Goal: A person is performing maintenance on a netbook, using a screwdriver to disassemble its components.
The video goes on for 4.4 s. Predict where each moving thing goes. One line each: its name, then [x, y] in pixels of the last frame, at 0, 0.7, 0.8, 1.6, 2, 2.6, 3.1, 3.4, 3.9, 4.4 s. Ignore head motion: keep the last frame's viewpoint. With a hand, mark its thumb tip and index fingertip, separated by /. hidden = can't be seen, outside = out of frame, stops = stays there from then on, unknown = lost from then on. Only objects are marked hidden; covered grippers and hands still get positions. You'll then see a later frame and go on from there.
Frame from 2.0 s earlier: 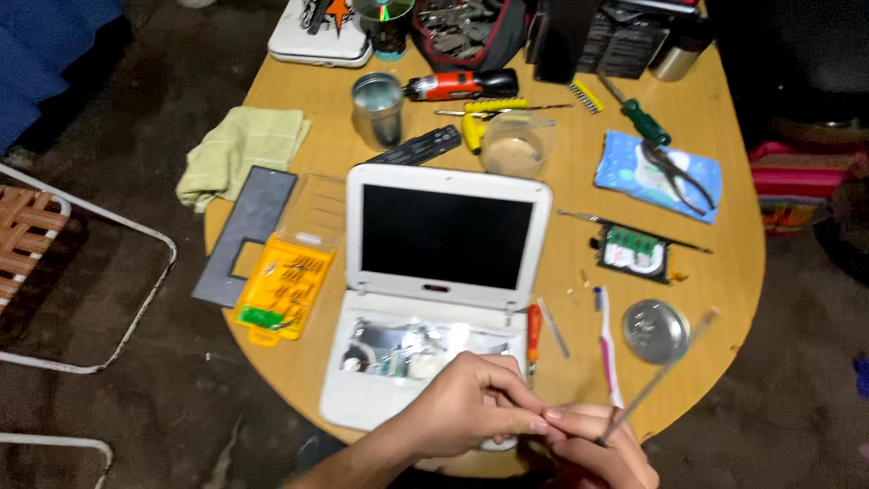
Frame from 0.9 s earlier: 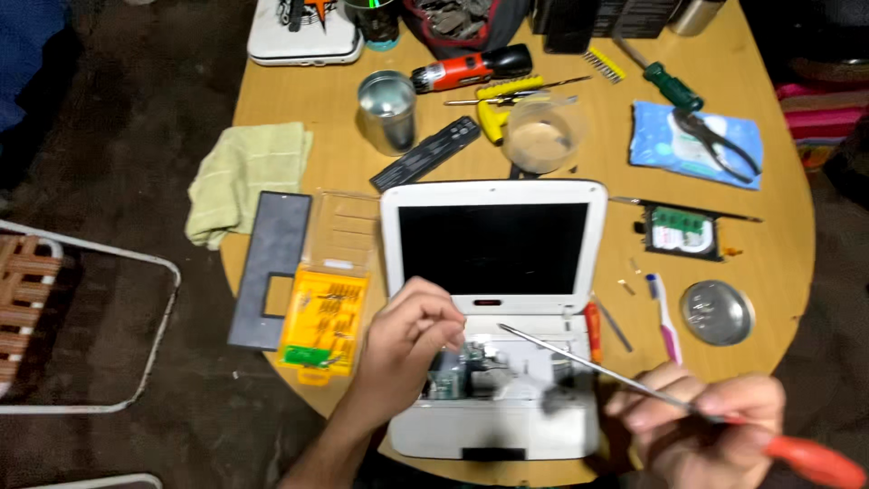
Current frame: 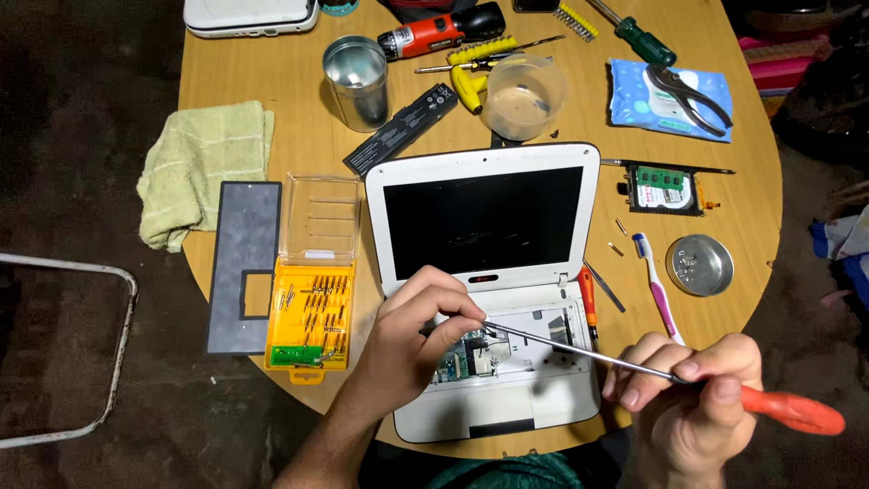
long screwdriver with red handle: [668, 376] [682, 376] [684, 373] [660, 339] [652, 308] [558, 328] [515, 337] [507, 334] [491, 342] [435, 335]
white netbook: [483, 288] [483, 288] [483, 288] [483, 288] [484, 291] [495, 310] [492, 313] [488, 312] [486, 313] [465, 302]
tiny metal screw: [482, 322] [493, 324] [492, 325] [504, 326] [487, 247] [374, 307] [362, 263] [361, 258] [356, 259] [322, 255]
left hand: [474, 316]/[480, 316] [483, 321]/[489, 319] [482, 321]/[487, 322] [380, 251]/[339, 206] [379, 240]/[394, 231] [391, 286]/[370, 257] [395, 285]/[367, 256] [398, 285]/[370, 256] [399, 285]/[368, 258] [388, 312]/[336, 273]
right hand: [729, 383]/[689, 375] [732, 376]/[705, 376] [726, 378]/[705, 372] [709, 341]/[678, 340] [723, 321]/[674, 313] [581, 331]/[562, 316] [533, 352]/[521, 329] [523, 347]/[516, 322] [494, 359]/[492, 328] [409, 366]/[434, 318]

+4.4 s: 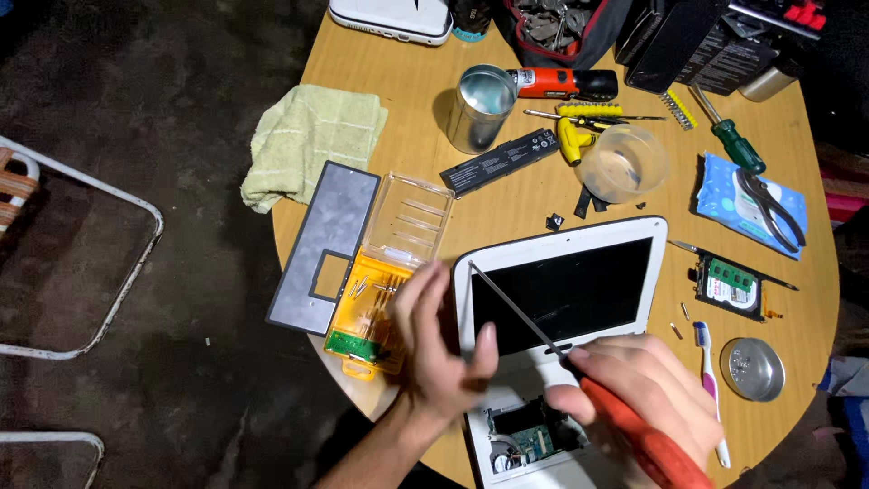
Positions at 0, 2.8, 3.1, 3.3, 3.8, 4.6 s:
long screwdriver with red handle: [576, 374] [545, 358] [545, 339] [564, 390] [531, 359] [545, 394]
tiny metal screw: [472, 265] hidden [491, 248] [496, 258] [507, 262] [489, 258]
left hand: [492, 334]/[450, 282] [566, 397]/[569, 408] [565, 424]/[566, 395] [580, 458]/[569, 409] [544, 429]/[534, 416] [561, 445]/[549, 429]

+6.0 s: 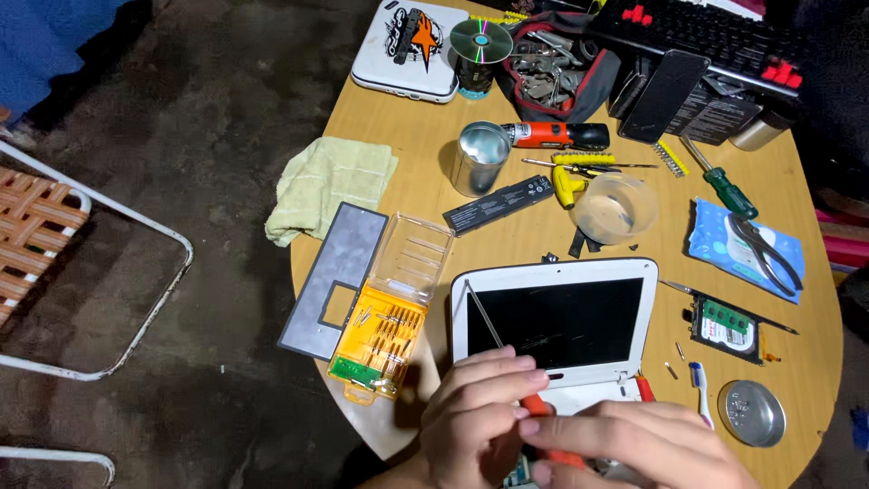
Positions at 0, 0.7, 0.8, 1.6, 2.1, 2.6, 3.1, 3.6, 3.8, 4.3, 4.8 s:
long screwdriver with red handle: [525, 394] [549, 398] [554, 397] [580, 420] [588, 404] [577, 404] [577, 420] [583, 424] [649, 434] outside outside
tiny metal screw: [467, 283] [468, 290] [467, 291] [476, 298] [471, 295] [470, 294] [475, 298] [477, 300] [479, 289] [483, 260] [483, 260]
left hand: [529, 415]/[521, 409] [474, 303]/[476, 284] [474, 304]/[476, 286] [480, 312]/[481, 290] [479, 311]/[479, 289] [477, 309]/[479, 288] [478, 312]/[482, 290] [479, 312]/[483, 290] [482, 299]/[482, 278] [492, 315]/[486, 277] outside
right hand: [529, 464]/[525, 440] [537, 435]/[577, 433] [589, 443]/[632, 470] [607, 486]/[641, 446] [615, 460]/[645, 417] [620, 458]/[633, 453] [620, 483]/[636, 461] [604, 472]/[632, 459] outside/[717, 457] outside outside

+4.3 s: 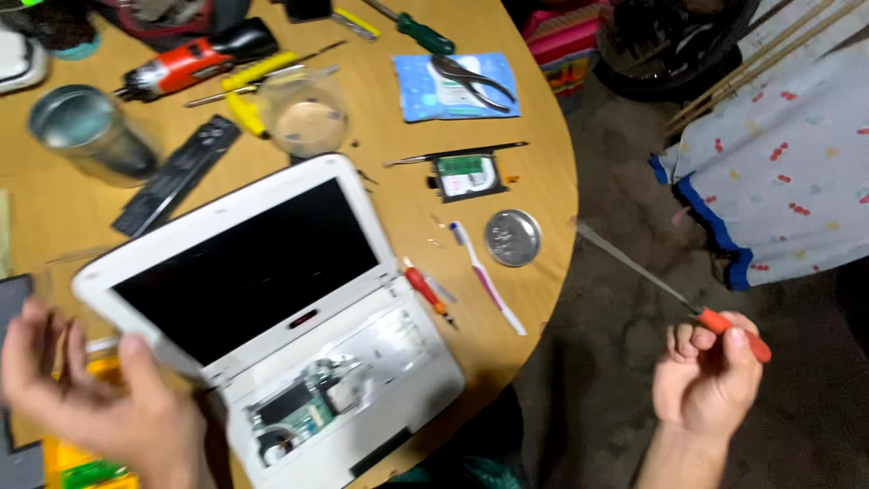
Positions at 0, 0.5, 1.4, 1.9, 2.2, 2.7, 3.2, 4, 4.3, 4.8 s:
long screwdriver with red handle: [679, 299] [635, 234] [613, 243] [641, 242] [623, 262] [531, 301] [445, 353] [428, 362] [436, 366] [445, 381]
tiny metal screw: hidden hidden hidden [532, 237] [508, 279] [405, 345] [302, 402] [282, 411] stops
left hand: [135, 338]/[39, 321] [502, 369]/[508, 366] [500, 377]/[503, 370] [497, 380]/[503, 376] [486, 349]/[488, 342] [405, 354]/[408, 340] [305, 393]/[306, 388] [287, 404]/[295, 396] [290, 406]/[296, 397] [293, 410]/[301, 396]
right hand: [736, 332]/[726, 320] [685, 220]/[676, 236] [656, 228]/[657, 234] [689, 228]/[677, 244] [682, 235]/[665, 258] [588, 265]/[578, 279] [498, 322]/[494, 329] [486, 337]/[483, 334] [497, 345]/[490, 339] [505, 376]/[508, 351]

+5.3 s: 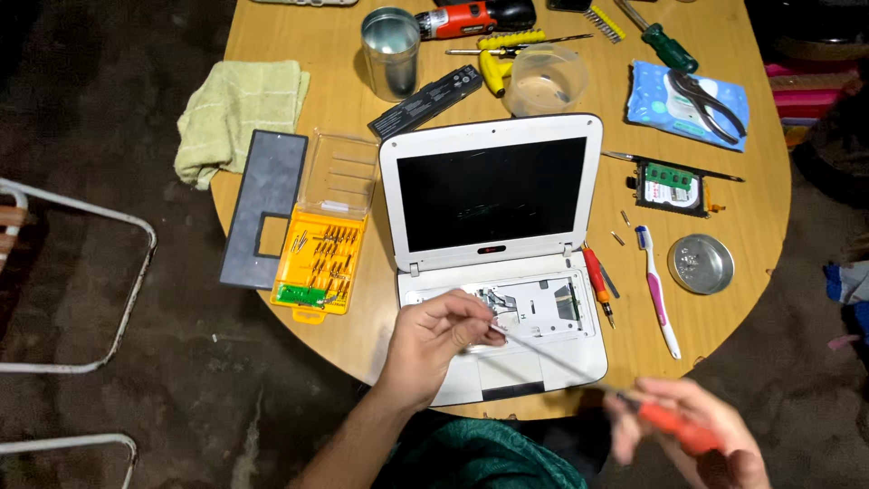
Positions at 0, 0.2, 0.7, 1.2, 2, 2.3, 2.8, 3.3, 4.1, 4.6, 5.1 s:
long screwdriver with red handle: [614, 391] [586, 435] [547, 421] [490, 377] [467, 366] [467, 363] [472, 365] [471, 361] [464, 355] [454, 348] [463, 351]
tiny metal screw: [476, 316] [472, 321] [461, 333] [429, 271] [422, 261] [422, 261] [425, 262] [422, 260] [420, 252] [413, 247] [420, 251]
left hand: [487, 326]/[491, 322] [493, 363]/[496, 360] [482, 374]/[485, 341] [397, 261]/[385, 230] [401, 270]/[394, 240] [402, 270]/[394, 239] [404, 270]/[395, 238] [403, 271]/[395, 239] [483, 412]/[496, 414] [489, 425]/[486, 420] [498, 431]/[502, 420]
right hand: [730, 434]/[635, 386] [601, 465]/[582, 429] [567, 445]/[548, 416] [498, 395]/[484, 359] [474, 378]/[461, 344] [473, 377]/[461, 343] [479, 374]/[462, 343] [482, 370]/[460, 338] [484, 363]/[468, 346] [511, 363]/[510, 353] [491, 410]/[497, 377]

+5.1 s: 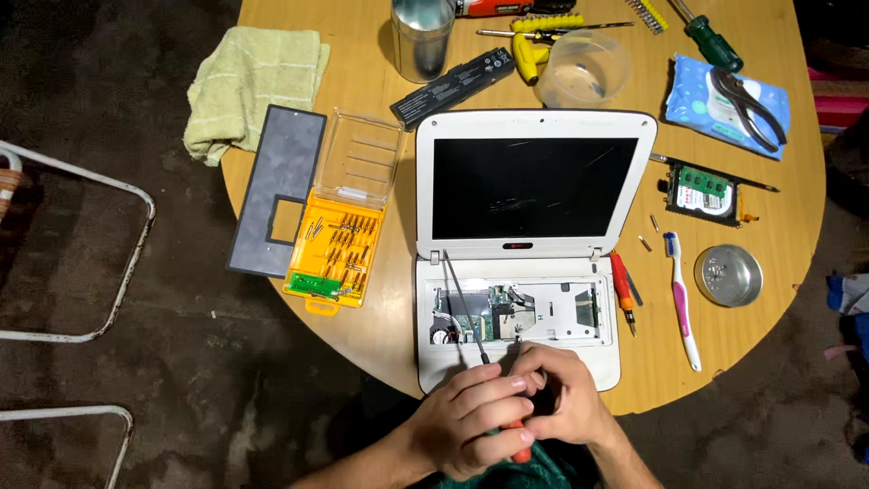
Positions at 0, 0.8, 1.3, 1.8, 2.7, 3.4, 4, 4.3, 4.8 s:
long screwdriver with red handle: [485, 359] [480, 359] [480, 357] [476, 359] [459, 347] [455, 345] stops
left hand: [520, 446]/[526, 435] [515, 455]/[518, 459] [514, 449]/[511, 454] [493, 457]/[496, 445] [470, 410]/[458, 356] [468, 405]/[444, 343] [461, 392]/[449, 347] [470, 408]/[450, 341] [472, 409]/[450, 340]
right hand: [511, 422]/[517, 387] [533, 439]/[509, 389] [528, 440]/[505, 387] [507, 422]/[509, 385] [466, 449]/[458, 429] [449, 441]/[447, 423] [454, 455]/[444, 422] [450, 441]/[458, 428] [453, 439]/[453, 422]

